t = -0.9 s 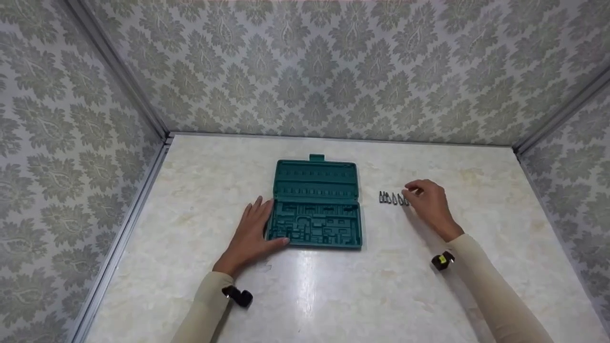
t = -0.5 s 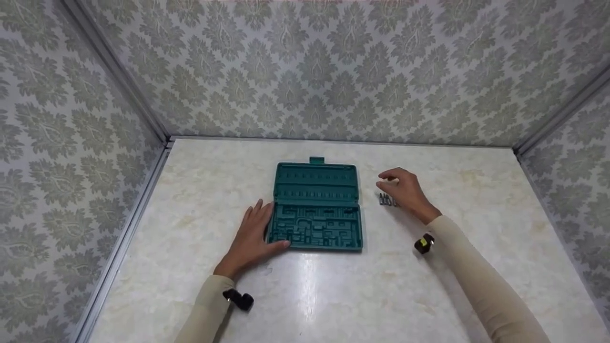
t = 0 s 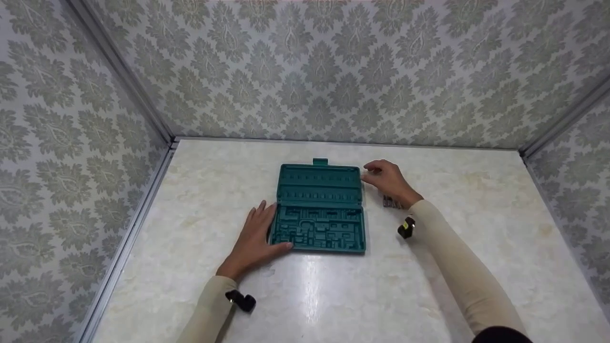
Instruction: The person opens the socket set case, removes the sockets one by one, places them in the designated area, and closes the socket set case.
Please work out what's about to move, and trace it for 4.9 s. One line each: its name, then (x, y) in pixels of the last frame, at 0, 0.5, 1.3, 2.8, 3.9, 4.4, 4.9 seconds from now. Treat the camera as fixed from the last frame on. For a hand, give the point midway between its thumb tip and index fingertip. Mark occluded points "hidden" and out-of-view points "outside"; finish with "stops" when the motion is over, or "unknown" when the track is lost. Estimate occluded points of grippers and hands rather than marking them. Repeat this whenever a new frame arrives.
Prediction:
teal plastic socket set case: (319, 209) (320, 209) (319, 207) (318, 210) (318, 223) stops
left hand: (279, 221) (279, 221) (280, 221) (280, 221) (276, 220) (272, 210) (272, 213)
right hand: (357, 170) (352, 168) (356, 159) (362, 170) (359, 207) (358, 215) (357, 224)

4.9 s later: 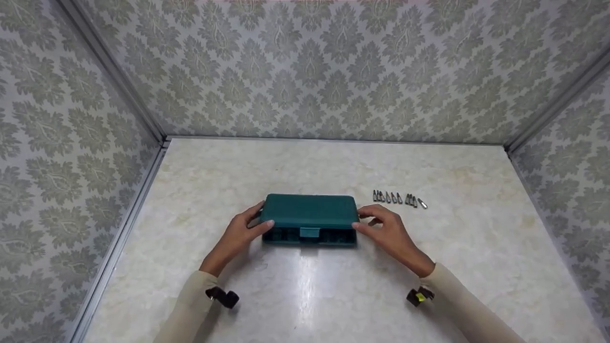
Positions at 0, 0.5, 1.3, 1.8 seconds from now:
right hand: (348, 217) (347, 220) (345, 222) (321, 229)

